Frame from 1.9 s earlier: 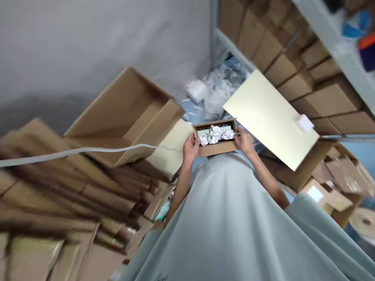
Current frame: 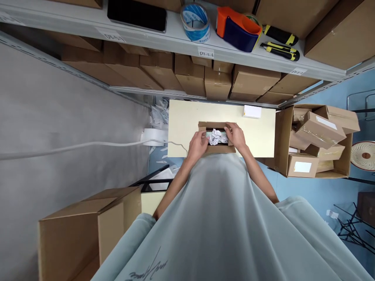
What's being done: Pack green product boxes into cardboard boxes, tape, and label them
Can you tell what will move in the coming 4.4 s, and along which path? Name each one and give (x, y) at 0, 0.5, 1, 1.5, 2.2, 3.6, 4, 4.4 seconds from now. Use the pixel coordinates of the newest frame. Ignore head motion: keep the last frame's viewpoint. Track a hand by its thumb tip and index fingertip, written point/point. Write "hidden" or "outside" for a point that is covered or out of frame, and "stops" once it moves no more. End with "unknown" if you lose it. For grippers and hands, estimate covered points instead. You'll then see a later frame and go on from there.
left hand: (208, 138)/(207, 131) (212, 154)/(210, 135) (216, 151)/(211, 131) (210, 147)/(207, 137) (211, 143)/(214, 137) (208, 148)/(208, 136) (206, 140)/(203, 127) (204, 137)/(204, 134)
right hand: (226, 128)/(225, 124) (227, 141)/(226, 127) (223, 141)/(221, 136) (218, 134)/(216, 134) (219, 138)/(217, 139) (227, 147)/(224, 137) (229, 138)/(230, 128) (229, 137)/(228, 135)

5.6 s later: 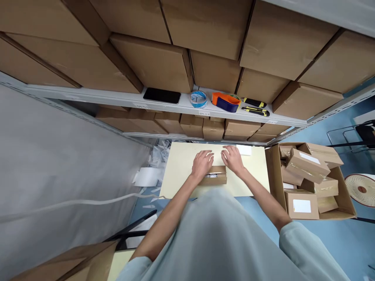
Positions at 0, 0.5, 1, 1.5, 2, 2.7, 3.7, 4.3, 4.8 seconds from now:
orange and blue tape dispenser: (226, 102) (224, 102) (223, 113) (221, 171) (218, 179) (217, 186) (211, 175) stops
left hand: (212, 157)/(215, 156) (219, 111)/(222, 109) (211, 123)/(212, 120) (203, 173)/(203, 167) (201, 181)/(202, 179) (189, 190)/(192, 190) (187, 181)/(185, 183) (192, 178)/(190, 179) (197, 177)/(194, 176)
right hand: (222, 154)/(220, 154) (220, 107)/(228, 101) (221, 120)/(225, 116) (220, 178)/(223, 176) (217, 187)/(221, 183) (215, 197)/(221, 192) (207, 185)/(217, 180) (206, 183)/(217, 177) (203, 183)/(215, 177)

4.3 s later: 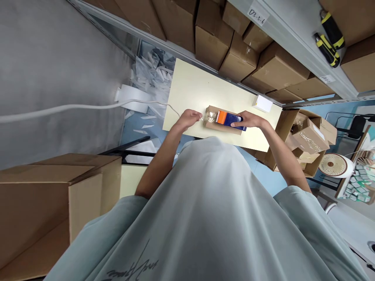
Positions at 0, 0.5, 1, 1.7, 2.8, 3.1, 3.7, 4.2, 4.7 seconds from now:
small cardboard box: (223, 120) (223, 120) (226, 123) (225, 123) (228, 121) (228, 121) (237, 119) (238, 119) (241, 117)
orange and blue tape dispenser: (231, 120) (230, 120) (230, 121) (234, 121) (261, 127) (252, 127) (260, 117) (298, 11) (297, 14)
left hand: (204, 117)/(201, 117) (208, 117)/(203, 115) (221, 137)/(215, 106) (222, 130)/(214, 105) (229, 125)/(212, 105) (227, 127)/(213, 105) (243, 129)/(240, 97) (283, 48)/outside (231, 106)/(220, 83)
right hand: (229, 128)/(237, 125) (226, 127)/(236, 125) (226, 129)/(234, 126) (225, 129)/(234, 127) (258, 133)/(262, 133) (250, 131)/(251, 129) (257, 121)/(259, 121) (285, 24)/(297, 19) (250, 97)/(255, 80)

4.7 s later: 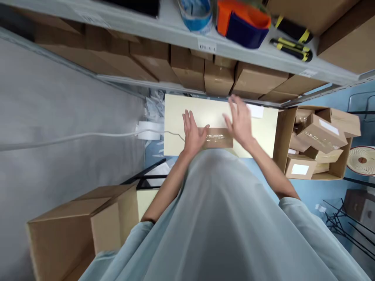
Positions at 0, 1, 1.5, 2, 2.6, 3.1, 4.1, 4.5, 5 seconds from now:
small cardboard box: (215, 138) (215, 138) (215, 132) (218, 130) stops
left hand: (210, 126)/(195, 108) (208, 135)/(202, 133) (201, 131)/(201, 131) (208, 137)/(203, 126) (215, 138)/(198, 123) (238, 126)/(235, 113) (248, 115)/(247, 113) (246, 114)/(247, 112) (252, 117)/(254, 104)
right hand: (223, 115)/(225, 98) (223, 135)/(229, 125) (229, 138)/(231, 130) (233, 141)/(233, 131) (229, 141)/(231, 131) (246, 125)/(247, 120) (257, 119)/(254, 116) (251, 118)/(253, 113) (269, 107)/(266, 107)

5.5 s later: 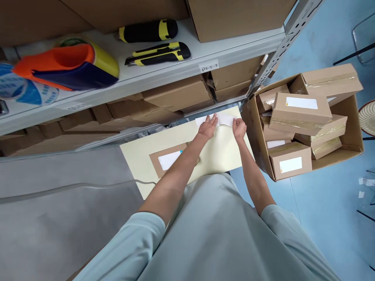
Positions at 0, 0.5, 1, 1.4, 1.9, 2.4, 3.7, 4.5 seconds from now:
white adhesive label: (224, 119) (230, 127) (231, 148) (168, 168) (143, 195) (132, 202) (123, 213) (130, 194)
left hand: (211, 132)/(218, 118) (214, 133)/(219, 118) (214, 136)/(214, 132) (167, 179)/(177, 176) (138, 200)/(148, 197) (122, 215)/(140, 202) (106, 221)/(116, 216) (136, 200)/(149, 196)
right hand: (234, 119)/(233, 123) (240, 129)/(239, 133) (238, 150)/(238, 152) (177, 185)/(173, 183) (141, 185)/(161, 179) (133, 197)/(160, 191) (132, 199)/(158, 194) (136, 205)/(149, 192)

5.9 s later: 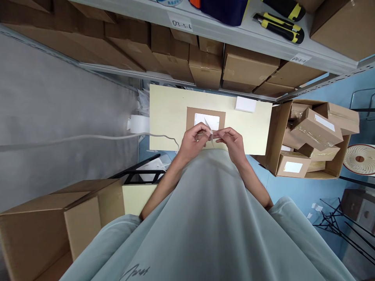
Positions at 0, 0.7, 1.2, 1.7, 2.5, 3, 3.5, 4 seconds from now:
white adhesive label: (209, 129) (205, 125) (177, 116) (162, 116) (198, 138) (208, 129) (207, 123) (207, 122)
label backing paper: hidden (186, 127) (99, 103) hidden hidden hidden hidden hidden
left hand: (213, 133)/(209, 137) (173, 124)/(174, 129) (79, 107)/(83, 116) (83, 68)/(65, 53) (188, 132)/(189, 121) (195, 126)/(194, 114) (195, 117)/(197, 108) (194, 117)/(197, 108)
right hand: (219, 131)/(217, 135) (216, 123)/(220, 128) (189, 120)/(199, 124) (167, 122)/(179, 125) (212, 144)/(211, 142) (220, 136)/(219, 136) (216, 131)/(216, 132) (218, 131)/(216, 131)

